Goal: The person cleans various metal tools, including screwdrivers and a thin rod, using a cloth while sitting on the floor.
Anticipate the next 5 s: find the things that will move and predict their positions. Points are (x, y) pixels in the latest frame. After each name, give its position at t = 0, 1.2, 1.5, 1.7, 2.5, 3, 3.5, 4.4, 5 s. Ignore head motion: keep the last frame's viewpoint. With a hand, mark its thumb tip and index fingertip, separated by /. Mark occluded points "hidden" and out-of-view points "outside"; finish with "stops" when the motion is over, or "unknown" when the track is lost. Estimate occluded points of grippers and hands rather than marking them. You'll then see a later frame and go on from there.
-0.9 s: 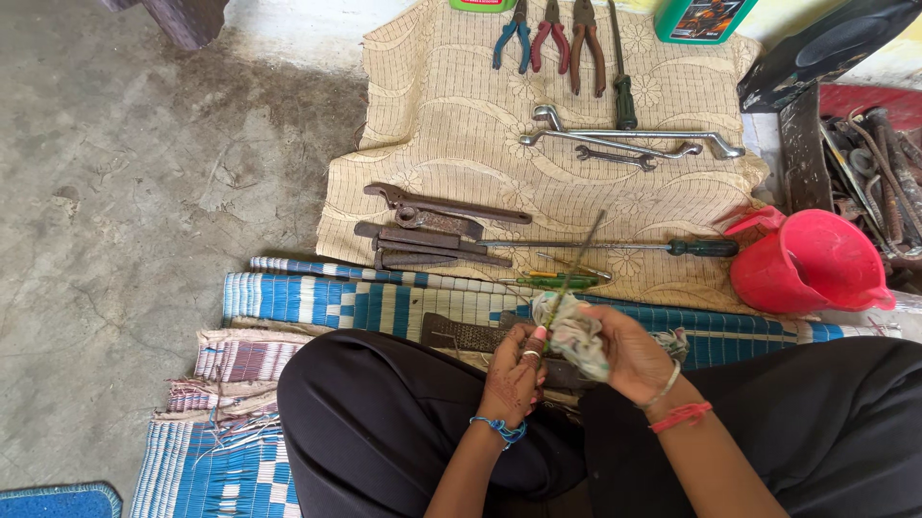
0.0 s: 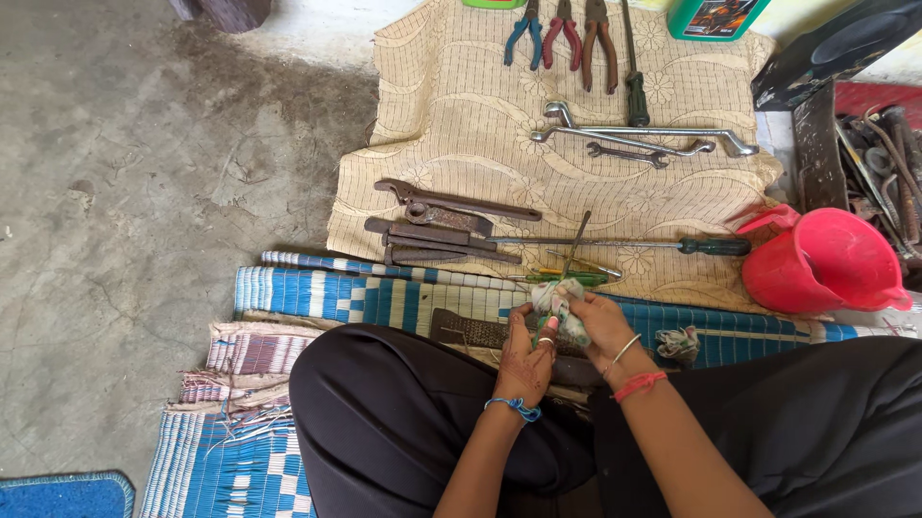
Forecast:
green-handled long screwdriver: (562, 285) (614, 320) (616, 323) (609, 324) (603, 316) (599, 309) (592, 295) (572, 290) (564, 284)
white and green cleaning rag: (562, 308) (672, 261) (677, 266) (663, 270) (660, 260) (650, 253) (627, 252) (587, 276) (561, 298)
left hand: (553, 325)/(538, 309) (585, 365)/(579, 358) (586, 370)/(575, 361) (588, 365)/(576, 358) (583, 360)/(590, 356) (576, 358)/(586, 353) (569, 347)/(583, 346) (558, 352)/(570, 330) (551, 344)/(549, 332)
right hand: (565, 295)/(554, 293) (680, 247)/(674, 254) (683, 240)/(673, 246) (678, 253)/(666, 251) (675, 233)/(661, 233) (657, 227)/(648, 227) (631, 229)/(624, 233) (590, 255)/(577, 262) (575, 273)/(552, 278)

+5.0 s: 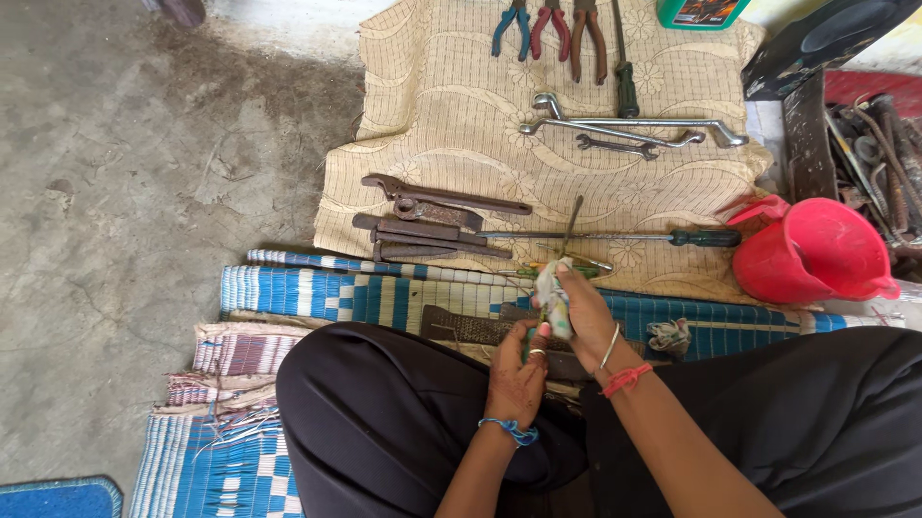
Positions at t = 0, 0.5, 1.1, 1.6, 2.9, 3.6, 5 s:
green-handled long screwdriver: (556, 281) (540, 276) (545, 270) (566, 279) (532, 281) (521, 312) (493, 301)
white and green cleaning rag: (553, 295) (535, 305) (536, 306) (579, 260) (537, 319) (542, 331) (532, 342)
left hand: (543, 341)/(541, 329) (530, 337)/(532, 322) (521, 338)/(513, 311) (528, 326)/(548, 321) (505, 320)/(513, 327) (505, 311)/(517, 291) (504, 313)/(511, 298)
right hand: (566, 269)/(543, 274) (534, 293)/(523, 296) (528, 300)/(525, 305) (577, 243)/(577, 250) (535, 311)/(527, 318) (542, 351)/(534, 323) (522, 354)/(517, 338)

